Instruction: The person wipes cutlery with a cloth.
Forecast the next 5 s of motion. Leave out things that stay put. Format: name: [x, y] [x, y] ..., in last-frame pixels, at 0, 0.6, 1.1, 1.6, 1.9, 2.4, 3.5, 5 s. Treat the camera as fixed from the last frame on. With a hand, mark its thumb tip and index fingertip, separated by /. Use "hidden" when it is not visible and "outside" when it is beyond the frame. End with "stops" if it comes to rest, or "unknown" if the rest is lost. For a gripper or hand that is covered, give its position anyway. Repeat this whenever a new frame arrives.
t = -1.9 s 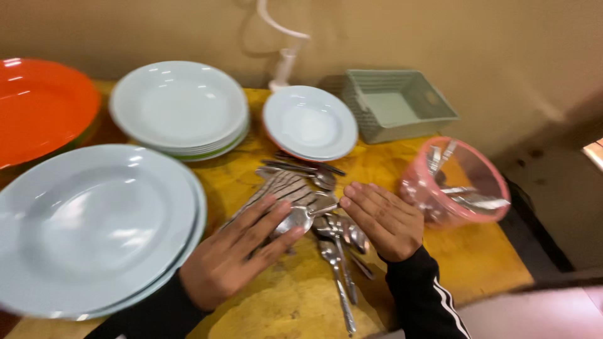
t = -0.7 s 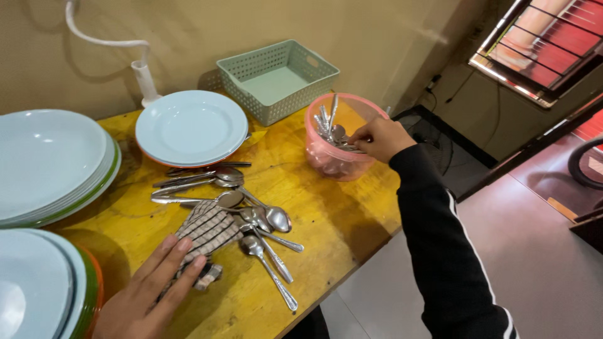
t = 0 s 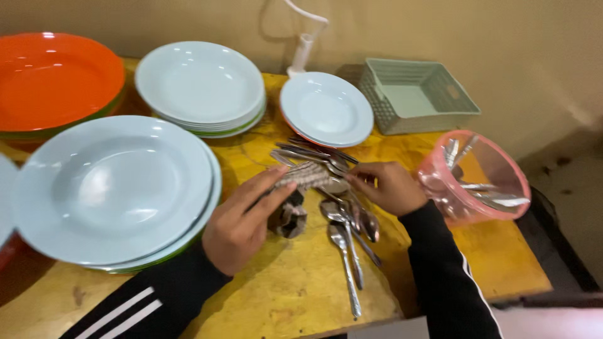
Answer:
black and white checkered cloth: [297, 193] [260, 208] [260, 202] [260, 200] [261, 201] [260, 203] [268, 245] [272, 213]
metal spoon: hidden hidden hidden [313, 183] [312, 185] [322, 187] [319, 164] [258, 151]
left hand: [261, 209]/[290, 182] [245, 195]/[249, 175] [246, 195]/[250, 176] [248, 197]/[252, 177] [249, 198]/[253, 179] [248, 198]/[252, 179] [268, 201]/[264, 188] [254, 197]/[264, 174]
right hand: [350, 183]/[349, 177] [311, 197]/[319, 188] [312, 197]/[317, 190] [315, 192]/[316, 186] [315, 192]/[313, 183] [318, 190]/[317, 183] [306, 175]/[304, 176] [287, 221]/[274, 203]

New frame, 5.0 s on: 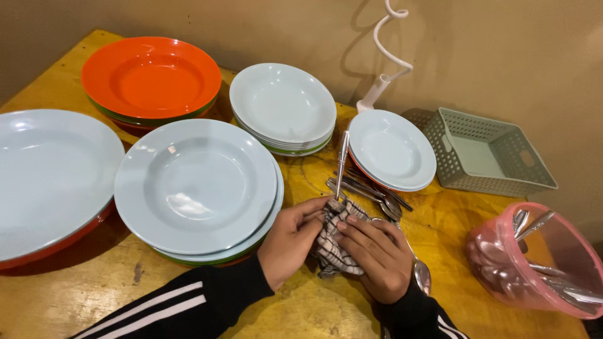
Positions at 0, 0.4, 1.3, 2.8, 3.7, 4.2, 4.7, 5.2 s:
black and white checkered cloth: [335, 240] [352, 254] [357, 250] [379, 224] [395, 247] [392, 241] [406, 260] [428, 232]
metal spoon: [340, 179] [345, 183] [310, 217] [328, 228] [361, 228] [355, 231] [370, 245] [376, 238]
left hand: [323, 219]/[337, 201] [330, 218]/[343, 205] [329, 215]/[346, 211] [329, 229]/[345, 216] [335, 244]/[352, 225] [347, 246]/[351, 224] [355, 259]/[354, 225] [351, 253]/[350, 247]
right hand: [347, 253]/[342, 232] [352, 260]/[353, 236] [353, 255]/[363, 205] [373, 229]/[379, 193] [392, 242]/[398, 221] [392, 231]/[398, 212] [380, 254]/[390, 225] [407, 222]/[408, 212]

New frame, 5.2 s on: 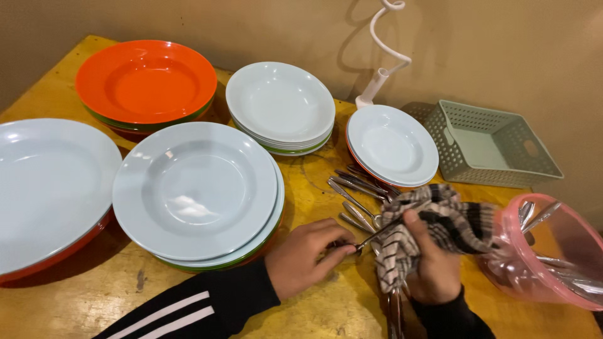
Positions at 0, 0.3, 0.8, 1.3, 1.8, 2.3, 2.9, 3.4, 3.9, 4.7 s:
black and white checkered cloth: [429, 226] [482, 230] [387, 233] [396, 223] [421, 219] [427, 222] [397, 230] [391, 243] [369, 258] [339, 259]
metal spoon: [377, 234] [373, 226] [359, 223] [362, 221] [379, 213] [375, 229] [376, 205] [385, 213] [342, 223] [302, 199]
left hand: [352, 251]/[350, 244] [346, 240]/[344, 239] [341, 231]/[340, 235] [342, 227]/[343, 233] [343, 229]/[346, 231] [352, 242]/[345, 242] [343, 230]/[344, 225] [339, 237]/[332, 217] [351, 240]/[352, 229] [307, 198]/[310, 202]
right hand: [408, 217]/[408, 207] [442, 214]/[450, 198] [387, 229]/[379, 204] [400, 223]/[401, 194] [426, 208]/[408, 199] [413, 214]/[405, 201] [399, 224]/[388, 210] [361, 243]/[364, 233] [348, 253]/[352, 236] [357, 253]/[342, 213]

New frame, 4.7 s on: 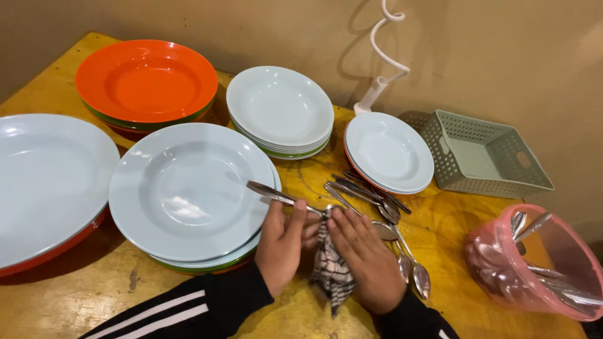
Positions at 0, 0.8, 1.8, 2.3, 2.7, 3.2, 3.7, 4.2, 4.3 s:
black and white checkered cloth: [333, 264] [350, 263] [380, 265] [366, 250] [405, 235] [401, 259] [400, 257] [352, 287] [349, 289]
metal spoon: [297, 202] [301, 205] [347, 289] [344, 231] [344, 221] [370, 247] [378, 231] [323, 230] [318, 228]
left hand: [301, 202]/[305, 206] [310, 211]/[316, 206] [342, 292]/[357, 286] [341, 245]/[353, 245] [332, 238]/[340, 252] [346, 264]/[334, 287] [345, 251]/[344, 249] [308, 206]/[327, 205] [299, 200]/[320, 201]
right hand: [351, 257]/[336, 218] [359, 257]/[347, 222] [377, 253]/[374, 238] [372, 242]/[362, 225] [401, 232]/[403, 204] [391, 231]/[370, 221] [383, 238]/[362, 249] [355, 270]/[332, 257] [353, 272]/[332, 259]

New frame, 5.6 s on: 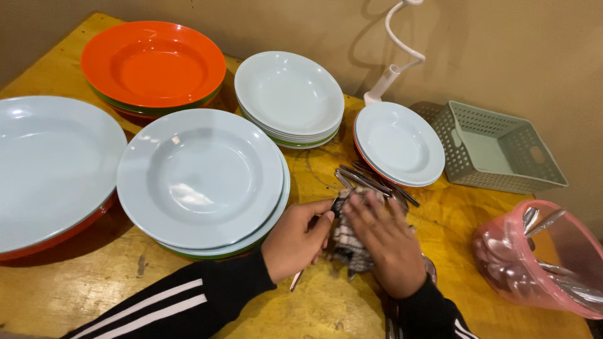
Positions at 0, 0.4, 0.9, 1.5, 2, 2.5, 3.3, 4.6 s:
black and white checkered cloth: [353, 235] [343, 253] [379, 242] [397, 243] [395, 248] [387, 237] [350, 250] [405, 237]
metal spoon: [318, 240] [326, 221] [343, 233] [350, 237] [349, 239] [348, 239] [328, 227] [381, 229]
left hand: [331, 217]/[344, 213] [329, 214]/[339, 210] [347, 231]/[340, 243] [352, 246]/[350, 261] [350, 243]/[350, 255] [352, 246]/[350, 260] [333, 231]/[344, 216] [351, 243]/[348, 265]
right hand: [369, 238]/[348, 206] [367, 254]/[340, 222] [368, 244]/[365, 226] [376, 240]/[367, 234] [370, 240]/[369, 231] [378, 251]/[365, 226] [363, 244]/[341, 210] [381, 232]/[366, 229]

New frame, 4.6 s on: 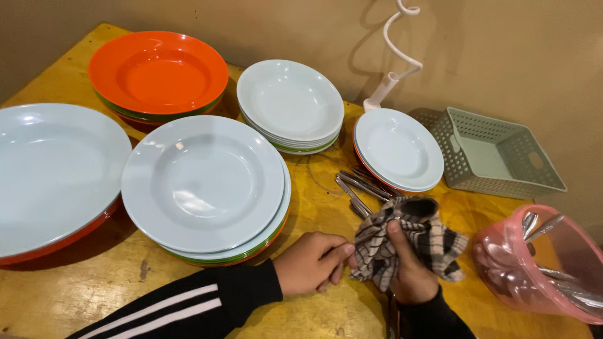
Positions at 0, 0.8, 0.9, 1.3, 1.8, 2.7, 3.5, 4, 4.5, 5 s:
black and white checkered cloth: [405, 243] [368, 266] [362, 269] [393, 235] [389, 250] [394, 263] [403, 234] [401, 260] [384, 261] [376, 260]
metal spoon: [382, 235] [338, 228] [331, 222] [322, 234] [351, 241] [347, 243] [341, 240] [347, 242] [345, 242] [342, 248]
left hand: [351, 249]/[349, 271] [333, 209]/[345, 206] [325, 198]/[338, 196] [331, 211]/[345, 201] [355, 245]/[335, 268] [350, 248]/[331, 265] [348, 241]/[338, 261] [351, 247]/[337, 267] [350, 247]/[338, 265] [350, 253]/[339, 269]
right hand: [381, 238]/[366, 235] [346, 265]/[346, 251] [348, 265]/[343, 254] [397, 224]/[378, 214] [370, 246]/[356, 235] [355, 242]/[357, 236] [398, 255]/[404, 222] [378, 232]/[377, 217] [363, 237]/[363, 232] [367, 240]/[368, 239]

